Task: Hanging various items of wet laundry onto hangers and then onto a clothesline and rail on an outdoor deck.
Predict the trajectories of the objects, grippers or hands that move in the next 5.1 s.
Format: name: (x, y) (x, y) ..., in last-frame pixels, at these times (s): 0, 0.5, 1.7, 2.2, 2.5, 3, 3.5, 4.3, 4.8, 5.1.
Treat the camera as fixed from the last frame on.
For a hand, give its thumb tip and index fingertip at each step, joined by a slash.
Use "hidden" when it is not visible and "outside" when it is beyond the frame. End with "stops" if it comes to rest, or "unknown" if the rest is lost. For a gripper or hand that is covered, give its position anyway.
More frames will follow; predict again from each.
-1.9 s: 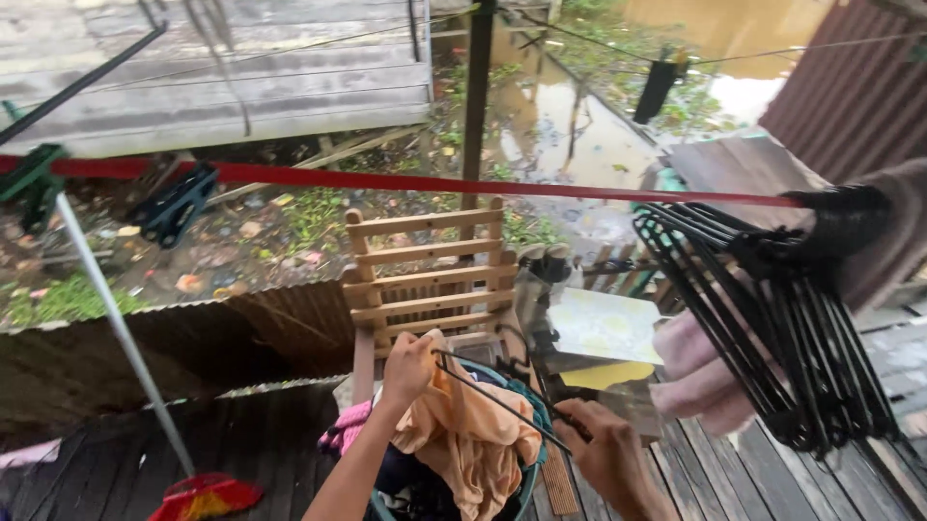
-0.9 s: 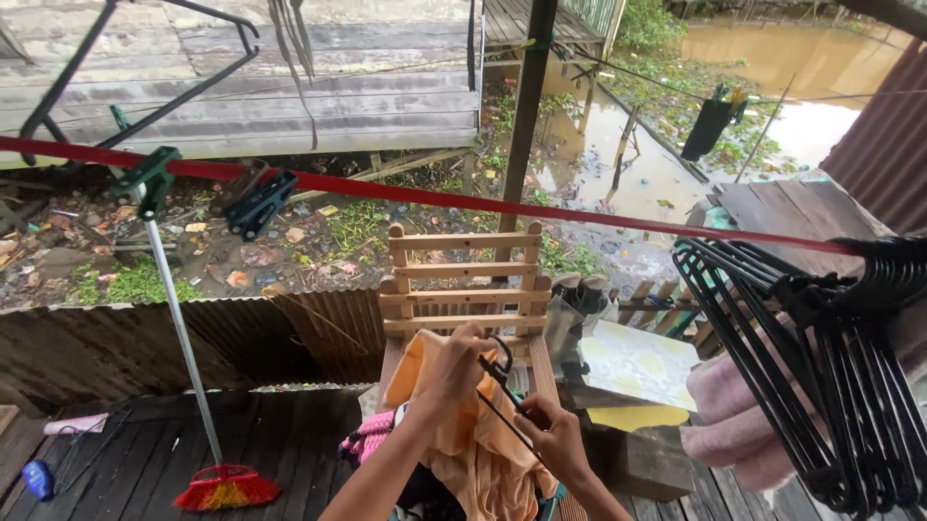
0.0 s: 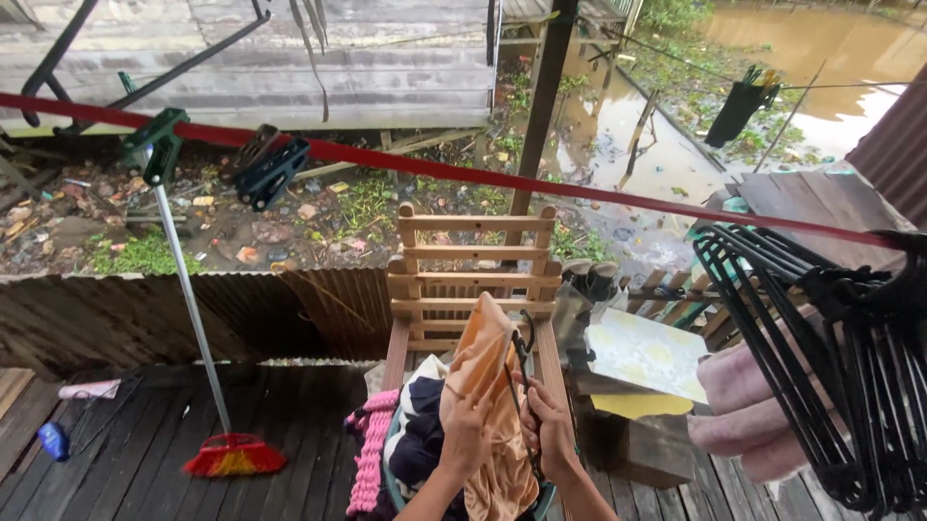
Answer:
peach T-shirt: (490, 405) (485, 407) (505, 431) (511, 431) (511, 434) (509, 434) (511, 438) (519, 416) (514, 408) (513, 406)
black plastic hanger: (523, 369) (521, 365) (529, 377) (537, 370) (537, 367) (535, 344) (517, 365) (538, 342) (520, 331) (522, 329)
left hand: (485, 425)/(487, 400) (490, 446)/(497, 406) (501, 442)/(502, 432) (509, 436)/(513, 431) (523, 426)/(523, 417) (536, 412)/(539, 407) (523, 393)/(530, 379) (462, 347)/(464, 340) (449, 344)/(450, 337) (454, 338)/(455, 332)
right hand: (533, 389)/(514, 377) (533, 392)/(512, 386) (533, 365)/(528, 363) (542, 355)/(541, 355) (544, 348)/(542, 350) (530, 351)/(532, 359) (529, 396)/(525, 391) (568, 362)/(566, 341) (581, 360)/(575, 348) (583, 355)/(576, 343)

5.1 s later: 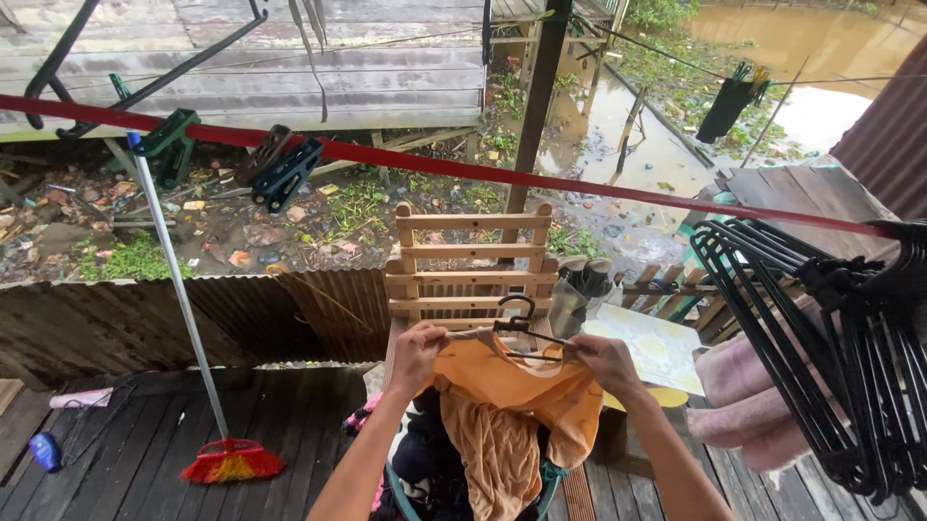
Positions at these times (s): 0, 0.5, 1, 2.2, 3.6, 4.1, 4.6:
peach T-shirt: (507, 405) (504, 394) (503, 373) (519, 321) (301, 508) outside outside
black plastic hanger: (514, 329) (513, 314) (532, 267) (605, 189) (271, 404) outside outside
left hand: (446, 339)/(447, 333) (444, 326)/(447, 319) (419, 293)/(426, 283) (387, 392)/(383, 367) unknown
right hand: (575, 353)/(568, 341) (573, 334)/(567, 326) (599, 298)/(592, 291) (647, 240)/(645, 242) (357, 377)/(348, 369) outside outside

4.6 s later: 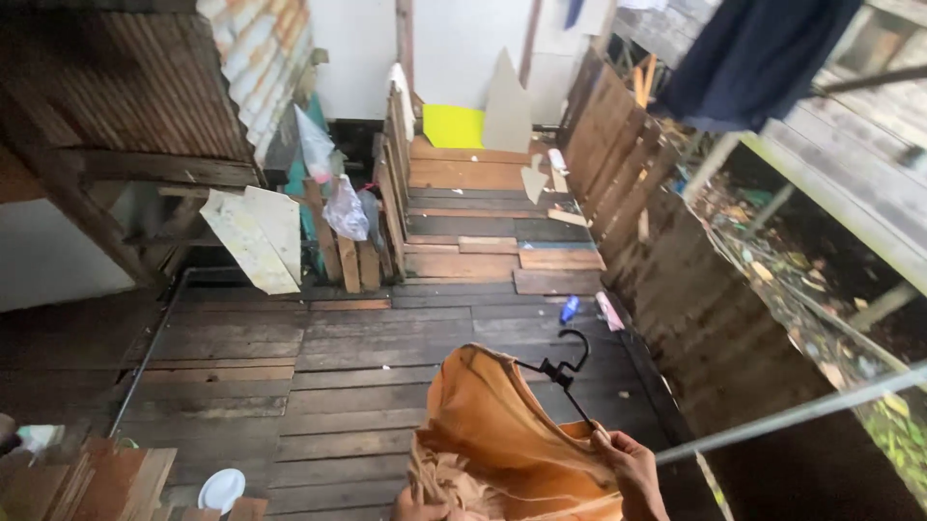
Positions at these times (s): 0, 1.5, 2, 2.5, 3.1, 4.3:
peach T-shirt: (507, 449) (524, 141) (552, 91) (574, 36) outside outside
black plastic hanger: (553, 376) (553, 107) (581, 66) (604, 16) outside outside
right hand: (598, 430)/(592, 438) (575, 127)/(572, 129) (596, 85)/(596, 88) (611, 32)/(615, 29) outside outside

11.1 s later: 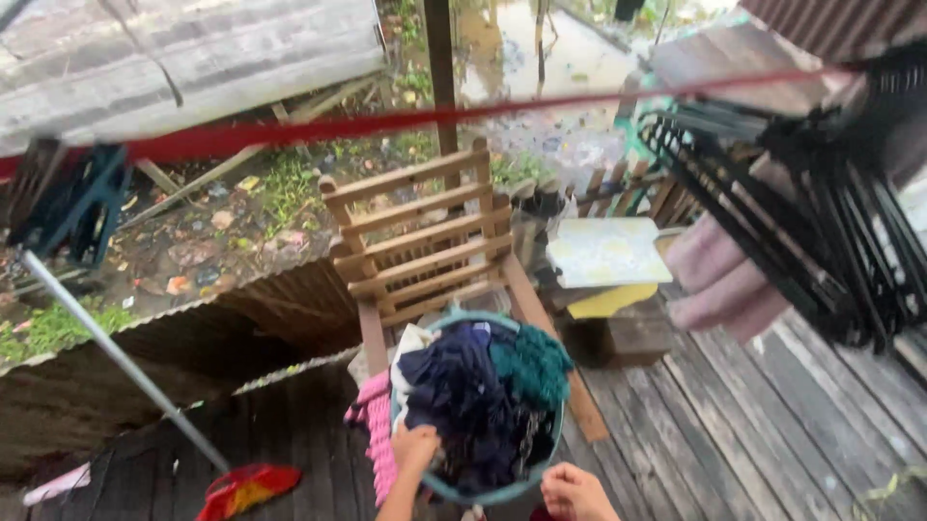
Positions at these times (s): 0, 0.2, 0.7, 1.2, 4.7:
dark navy garment: (453, 391) (453, 391) (482, 371) (440, 374) hidden
left hand: (435, 436)/(431, 422) (442, 434)/(433, 430) (486, 369)/(488, 353) (400, 328)/(405, 298) unknown
right hand: (546, 480)/(548, 478) (562, 446)/(561, 445) (524, 412)/(518, 348) (495, 379)/(482, 365) (540, 299)/(540, 273)

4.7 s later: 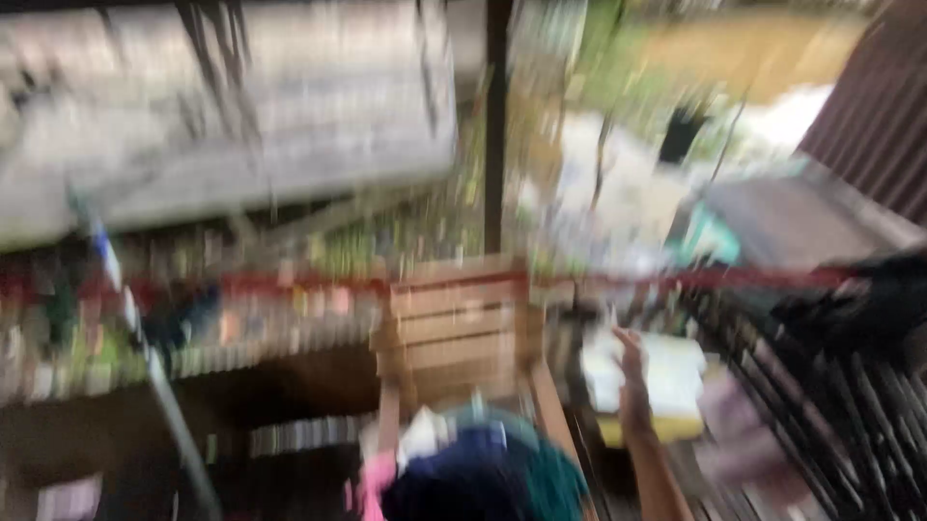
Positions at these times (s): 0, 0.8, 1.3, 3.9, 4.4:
right hand: (540, 412)/(543, 382) (494, 463)/(497, 453) (489, 477)/(484, 453) (518, 233)/(523, 237) (522, 234)/(521, 208)

